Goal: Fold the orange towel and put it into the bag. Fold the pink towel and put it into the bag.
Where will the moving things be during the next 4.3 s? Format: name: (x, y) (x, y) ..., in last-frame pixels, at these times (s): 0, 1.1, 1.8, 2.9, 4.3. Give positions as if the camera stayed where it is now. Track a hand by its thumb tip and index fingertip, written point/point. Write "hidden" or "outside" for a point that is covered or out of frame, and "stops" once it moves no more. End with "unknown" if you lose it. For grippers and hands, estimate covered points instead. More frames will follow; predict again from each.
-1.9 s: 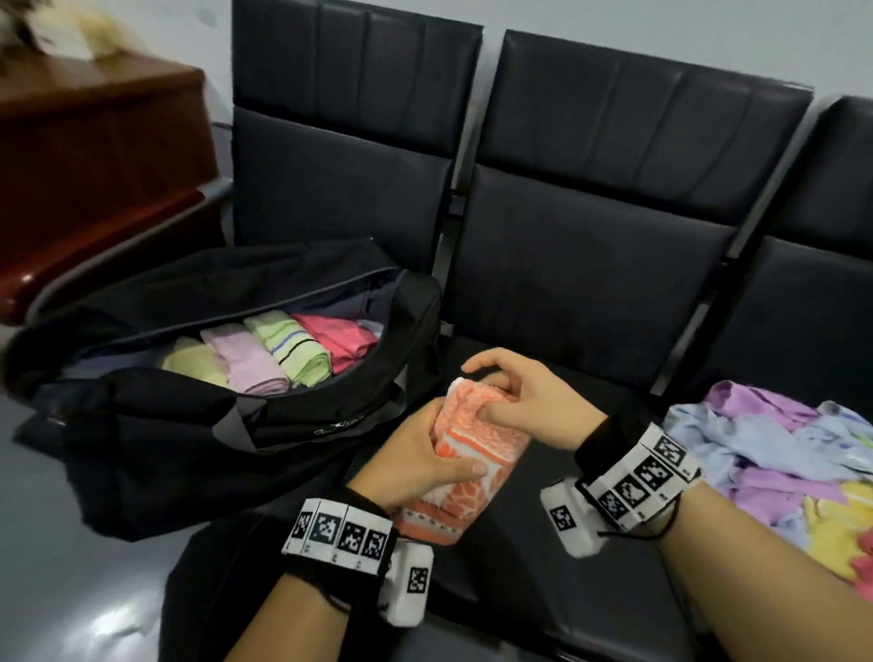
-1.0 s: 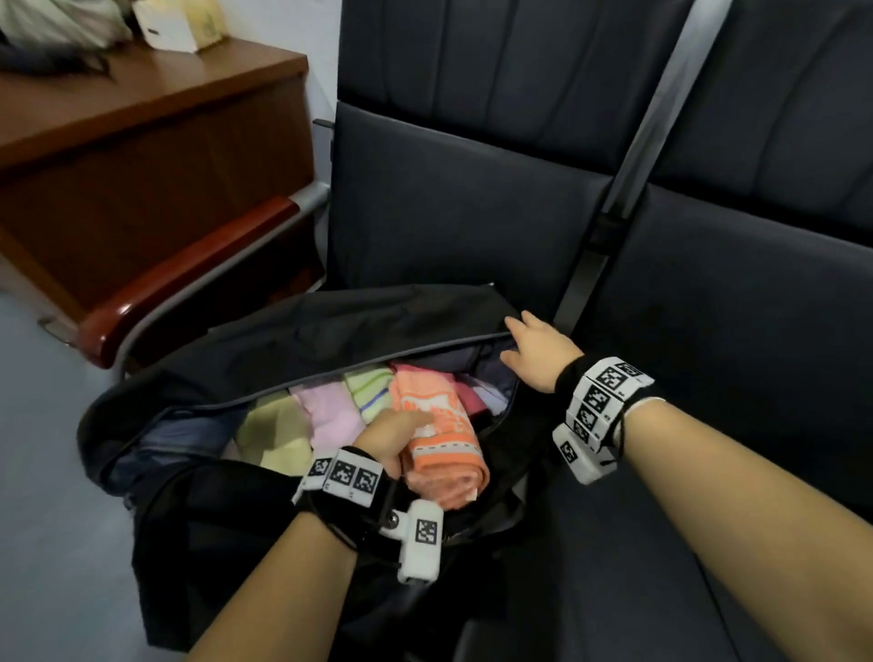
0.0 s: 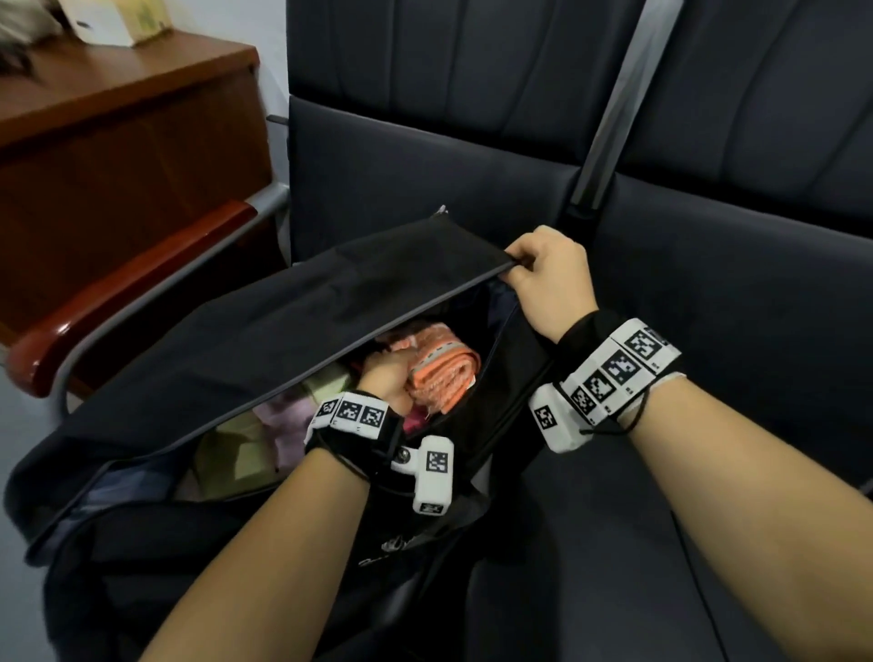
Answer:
black duffel bag: (280, 430) (310, 475) stops
left hand: (422, 357)/(425, 355) (646, 469)/(660, 438) outside outside outside
right hand: (508, 270)/(500, 266) (770, 517)/(759, 465) outside outside outside

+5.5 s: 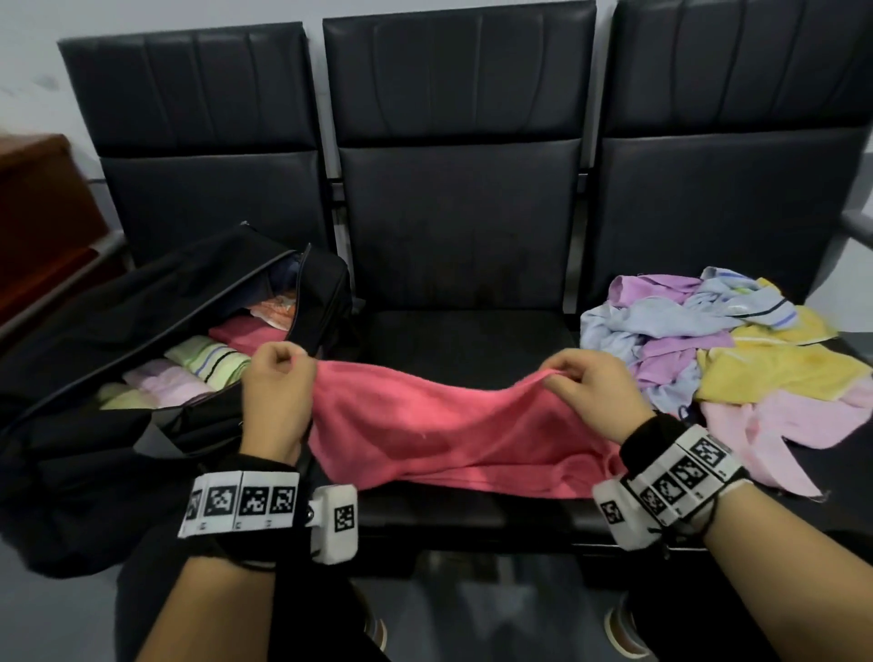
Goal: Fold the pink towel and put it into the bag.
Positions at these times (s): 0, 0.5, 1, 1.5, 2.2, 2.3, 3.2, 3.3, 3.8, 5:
bright pink towel: (457, 434) (484, 455) (459, 429) (470, 426) (492, 440) (494, 441) (438, 429) (434, 425) (423, 407) (450, 375)
left hand: (302, 363)/(305, 353) (484, 390)/(480, 381) (343, 330)/(356, 327) (315, 263)/(326, 261) (463, 366)/(484, 348) (468, 376)/(490, 350) (379, 336)/(402, 323) (356, 328)/(378, 314) (290, 316)/(302, 291) (282, 282)/(300, 276)
right hand: (545, 379)/(540, 381) (466, 371)/(465, 383) (542, 396)/(543, 398) (590, 332)/(577, 324) (488, 377)/(502, 376) (485, 371)/(499, 375) (523, 444)/(540, 439) (530, 449)/(543, 444) (558, 396)/(574, 391) (615, 248)/(617, 246)

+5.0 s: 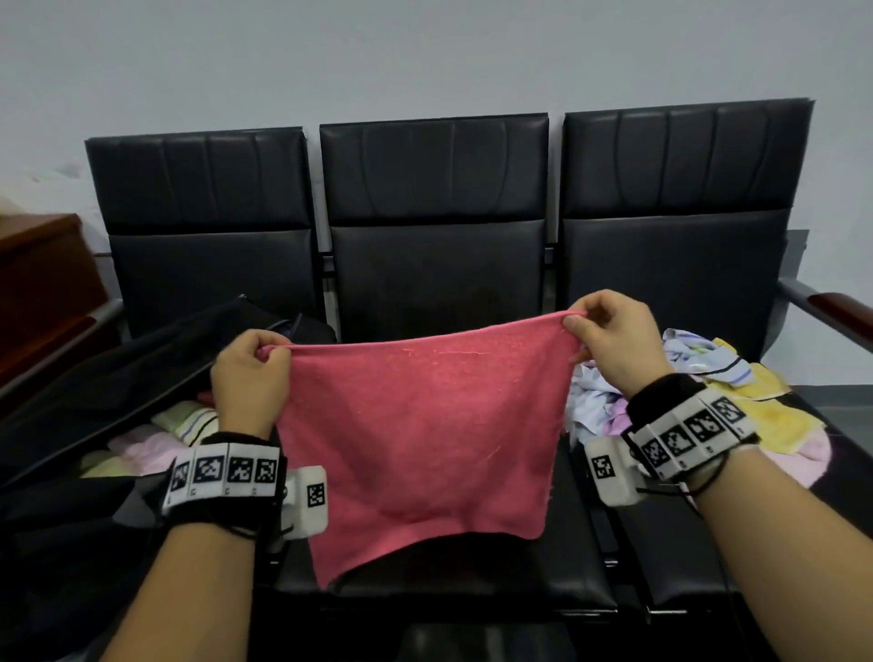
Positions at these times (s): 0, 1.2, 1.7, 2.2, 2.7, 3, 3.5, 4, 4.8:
bright pink towel: (426, 437) (457, 517) (456, 499) (455, 508) (475, 512) (445, 508) (426, 509) (421, 507) (423, 500)
left hand: (274, 352)/(290, 348) (334, 490)/(345, 486) (346, 451)/(358, 444) (347, 503)/(360, 492) (377, 520)/(386, 507) (388, 500)/(395, 489) (391, 523)/(390, 485) (365, 524)/(383, 496) (403, 533)/(420, 518)
right hand: (569, 320)/(569, 319) (577, 471)/(576, 471) (560, 440)/(557, 434) (544, 492)/(552, 490) (565, 474)/(559, 468) (483, 460)/(472, 443) (447, 507)/(436, 483) (447, 550)/(431, 538) (472, 558)/(439, 519)

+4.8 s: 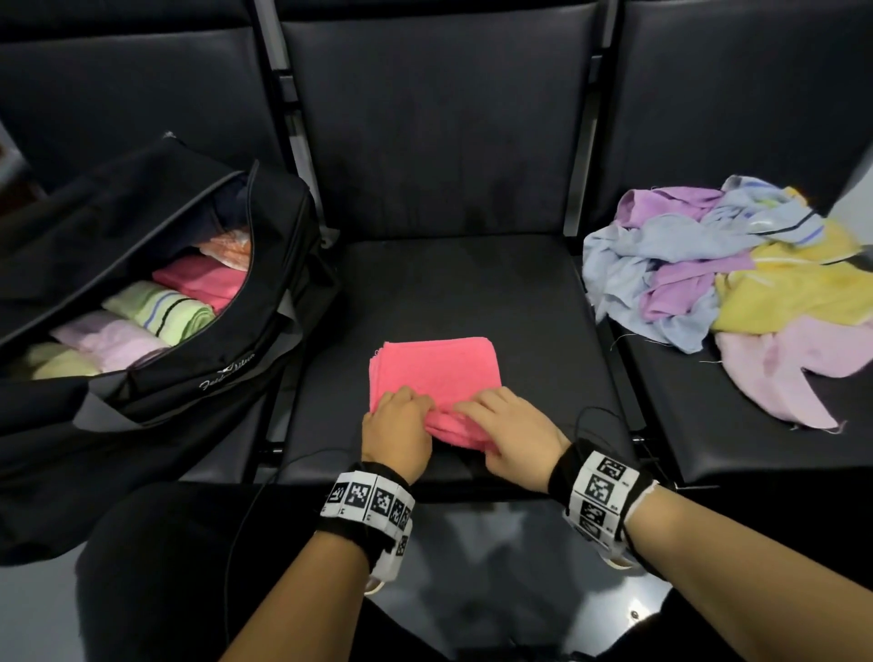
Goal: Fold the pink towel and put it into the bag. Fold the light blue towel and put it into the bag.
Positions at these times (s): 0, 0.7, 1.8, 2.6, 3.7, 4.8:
bright pink towel: (436, 389) (451, 384) (466, 413) (396, 373) (201, 278) (199, 281)
left hand: (415, 422)/(433, 406) (402, 427)/(403, 419) (414, 397)/(400, 397) (414, 383)/(408, 332) (176, 268)/(187, 266) (290, 240)/(290, 217)
right hand: (494, 447)/(456, 408) (507, 403)/(510, 398) (503, 394)/(512, 391) (378, 326)/(356, 294) (201, 266)/(197, 243) (358, 256)/(348, 228)

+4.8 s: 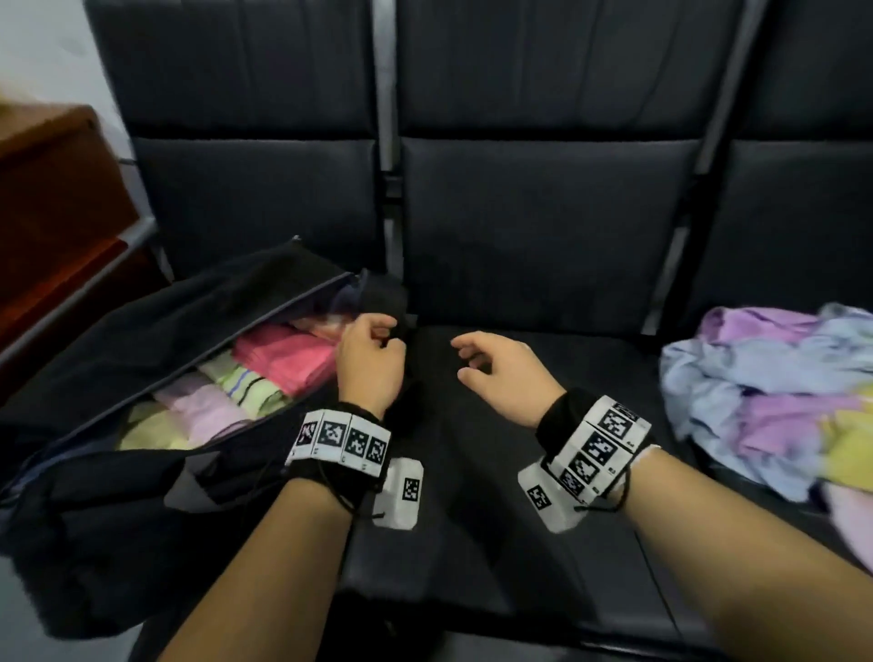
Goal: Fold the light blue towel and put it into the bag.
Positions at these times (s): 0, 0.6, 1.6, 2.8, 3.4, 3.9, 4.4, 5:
light blue striped towel: (791, 364) (791, 364) (794, 370) (824, 359) (566, 496) (545, 544) (491, 497) (416, 539)
left hand: (390, 346)/(393, 325) (720, 444)/(724, 426) (728, 430)/(730, 406) (756, 325)/(801, 300) (499, 427)/(523, 420) (537, 495)/(535, 468) (323, 395)/(344, 402) (327, 396)/(347, 419)
right hand: (455, 372)/(446, 341) (821, 456)/(809, 422) (817, 416)/(796, 409) outside (548, 492)/(544, 453) (525, 458)/(532, 480) (614, 493)/(625, 507) (477, 515)/(464, 460)

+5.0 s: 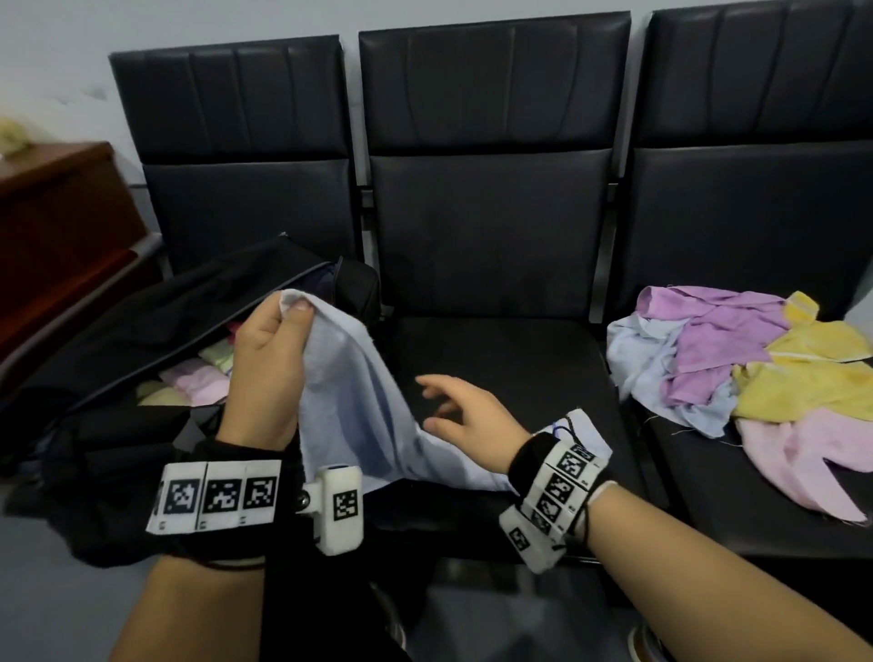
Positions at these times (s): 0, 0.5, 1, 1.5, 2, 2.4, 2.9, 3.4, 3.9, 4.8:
light blue striped towel: (371, 416) (364, 406) (483, 402) (515, 423) (488, 361) (503, 391) (512, 427) (513, 436) (500, 417) (481, 344)
left hand: (302, 297)/(318, 324) (250, 283)/(287, 295) (393, 345)/(419, 323) (488, 322)/(489, 340) (358, 281)/(368, 304) (438, 270)/(440, 283) (495, 343)/(500, 326) (508, 354)/(530, 341) (473, 322)/(488, 312) (318, 269)/(329, 255)
right hand: (428, 424)/(417, 384) (458, 406)/(455, 410) (491, 331)/(490, 337) (556, 360)/(548, 367) (628, 344)/(621, 355) (602, 301)/(588, 298) (520, 360)/(522, 359) (507, 352)/(517, 357) (537, 421)/(567, 418) (619, 282)/(615, 281)

